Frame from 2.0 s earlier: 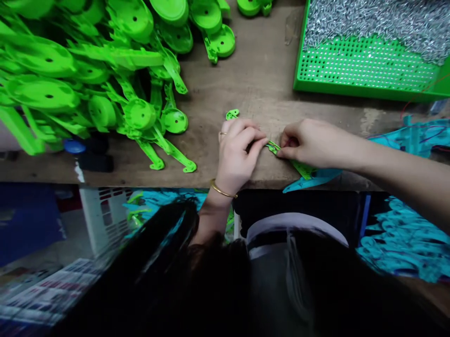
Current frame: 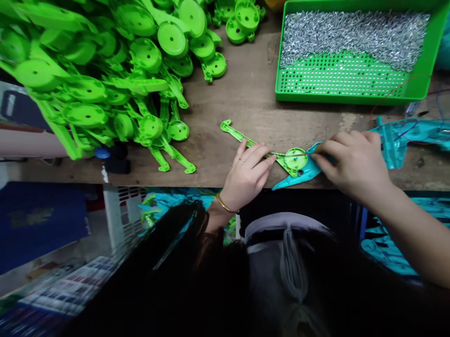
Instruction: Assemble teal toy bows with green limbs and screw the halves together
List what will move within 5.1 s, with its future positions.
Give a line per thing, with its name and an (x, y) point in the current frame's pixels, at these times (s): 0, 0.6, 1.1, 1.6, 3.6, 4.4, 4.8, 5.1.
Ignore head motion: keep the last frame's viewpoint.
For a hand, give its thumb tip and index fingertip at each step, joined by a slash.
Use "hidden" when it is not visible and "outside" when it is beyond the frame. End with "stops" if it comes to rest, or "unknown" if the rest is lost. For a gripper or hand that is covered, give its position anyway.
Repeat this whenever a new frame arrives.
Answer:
teal bow body half: (390, 140) (397, 136) (401, 137) (403, 138) (388, 137) stops
green limb half, open side: (271, 154) (265, 151) (264, 152) (263, 151) (266, 143) (266, 143) (266, 143) (277, 153)
translucent plastic blade insert: hidden hidden hidden hidden outside (251, 143) (246, 144) (259, 153)
left hand: (269, 167)/(275, 162) (325, 176)/(318, 155) (322, 175)/(319, 158) (321, 175)/(319, 156) (232, 146)/(233, 142) (220, 130)/(228, 118) (233, 130)/(228, 119) (234, 130)/(226, 120)
right hand: (315, 155)/(318, 156) (331, 151)/(325, 152) (329, 147)/(325, 152) (333, 147)/(328, 152) unknown

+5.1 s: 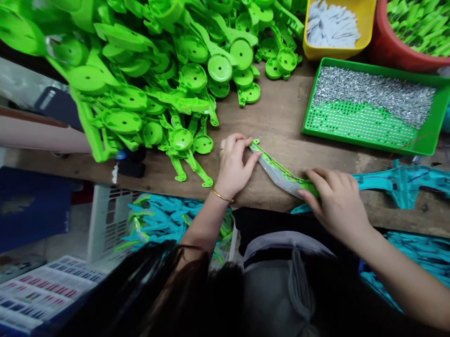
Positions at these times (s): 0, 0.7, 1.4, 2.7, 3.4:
green limb half, open side: (287, 174) (276, 176) (290, 175) (285, 165) (287, 171)
translucent plastic blade insert: (280, 178) (279, 181) (283, 187) (281, 182) (281, 183)
green limb cover half: hidden hidden (275, 51) (286, 144) (280, 155)
right hand: (300, 193)/(306, 174) (301, 192)/(303, 176) (269, 26)/(269, 25) (294, 159)/(298, 137) (306, 168)/(298, 154)

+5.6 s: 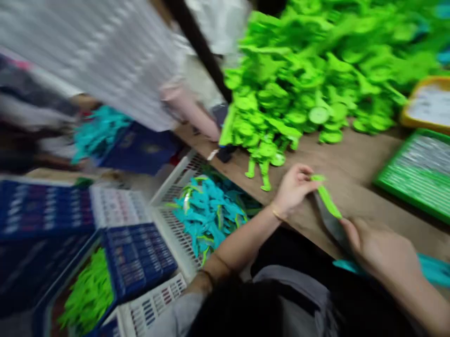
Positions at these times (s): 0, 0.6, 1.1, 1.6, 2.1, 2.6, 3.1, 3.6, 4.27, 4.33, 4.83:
teal bow body half: (436, 271) outside outside outside outside outside outside outside outside outside outside
green limb half, open side: (332, 210) (328, 212) (329, 213) (312, 197) (337, 220) (328, 223) (329, 223) (326, 220) (342, 214) (339, 208) (341, 204)
translucent plastic blade insert: (329, 222) (318, 218) (314, 218) (321, 223) (327, 230) hidden hidden hidden (331, 224) (321, 206) (322, 198)
green limb cover half: (330, 203) (327, 207) (327, 208) (311, 194) (335, 216) (327, 218) (327, 219) (325, 216) (340, 211) (338, 205) (341, 201)
left hand: (326, 188)/(311, 176) (336, 204)/(325, 197) (333, 194)/(321, 188) (327, 188)/(318, 185) (344, 206)/(333, 196) (357, 241)/(347, 228) (363, 240)/(356, 234) (353, 244)/(356, 231) (363, 214)/(345, 202) (372, 229)/(353, 211) (386, 262)/(361, 252)
right hand: (343, 225)/(352, 237) (333, 220)/(343, 230) (336, 221)/(343, 233) (314, 197)/(314, 205) (356, 246)/(358, 240) (361, 252)/(360, 253) (359, 251)/(362, 254) (357, 243)/(349, 247) (362, 221)/(364, 227) (365, 217)/(366, 220) (368, 212)/(363, 210)

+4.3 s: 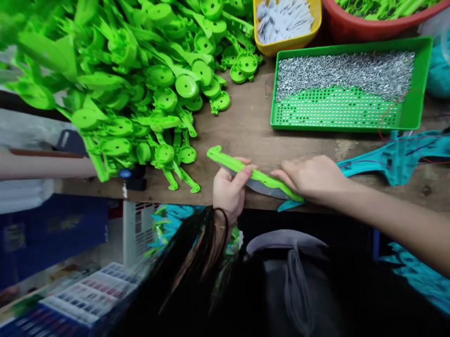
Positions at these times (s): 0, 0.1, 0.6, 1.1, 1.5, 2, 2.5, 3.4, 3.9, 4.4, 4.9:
teal bow body half: (397, 159) (394, 161) (370, 165) (342, 171) (321, 175) (318, 177) stops
green limb half, open side: (259, 178) (258, 172) (252, 170) (239, 163) stops
translucent plastic blade insert: (262, 188) (249, 177) (242, 172) (228, 164) stops
green limb cover half: (257, 175) (257, 169) (251, 167) (239, 160) stops
clear tub of small teal parts: (439, 70) (439, 70) (439, 70) (439, 70) (439, 70) outside outside outside stops
thin red wire with LED: hidden hidden hidden (395, 139) (415, 144) (442, 133) hidden hidden hidden hidden (403, 228)
left hand: (259, 173)/(251, 167) (272, 182)/(262, 171) (296, 201)/(286, 199) unknown
right hand: (274, 174)/(286, 174) (274, 169)/(285, 166) (267, 166)/(273, 162) outside outside outside outside outside unknown

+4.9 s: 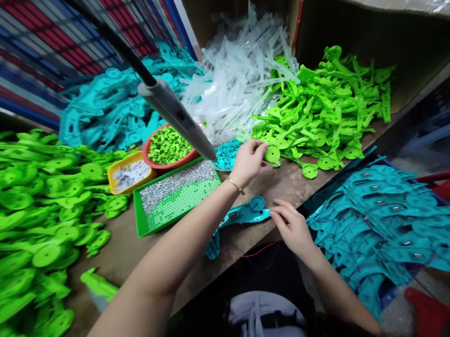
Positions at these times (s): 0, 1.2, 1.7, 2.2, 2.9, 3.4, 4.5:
green limb half, open side: (271, 153) (266, 194) (256, 199) (256, 199) (262, 187) stops
thin red wire with LED: (260, 249) (259, 266) (279, 220) (272, 191) (271, 179) (270, 180) (269, 183)
left hand: (266, 144)/(268, 146) (263, 225)/(257, 214) (272, 219)/(277, 214) (265, 187)/(267, 190) (268, 197)/(268, 196) stops
right hand: (274, 215)/(270, 214) (269, 231)/(269, 233) (276, 221)/(276, 216) (277, 190)/(283, 182) (272, 177)/(274, 178) (270, 176)/(274, 178) (268, 178)/(271, 180)

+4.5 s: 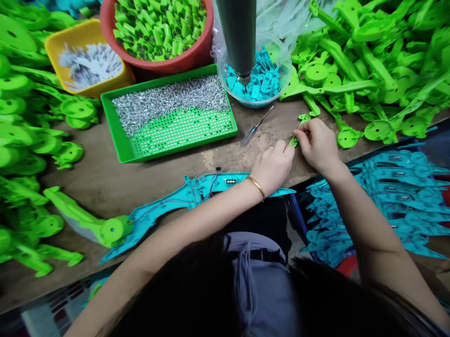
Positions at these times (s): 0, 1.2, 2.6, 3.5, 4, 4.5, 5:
green limb half, open side: (293, 142) (292, 141) (297, 141) (291, 151) (287, 152) (281, 158) (278, 159)
thin red wire with LED: (294, 138) (295, 135) (293, 146) (281, 157) (279, 160) (275, 164) (274, 164)
left hand: (287, 157)/(287, 155) (292, 158)/(294, 151) (286, 160)/(287, 158) (279, 162)/(279, 165) (273, 163)/(276, 165) (270, 167)/(272, 167) (270, 167)/(270, 165)
right hand: (296, 131)/(298, 135) (299, 134)/(299, 136) (301, 148)/(296, 139) (286, 163)/(280, 153) (284, 169)/(277, 163) (279, 168)/(276, 164) (278, 169)/(277, 166)

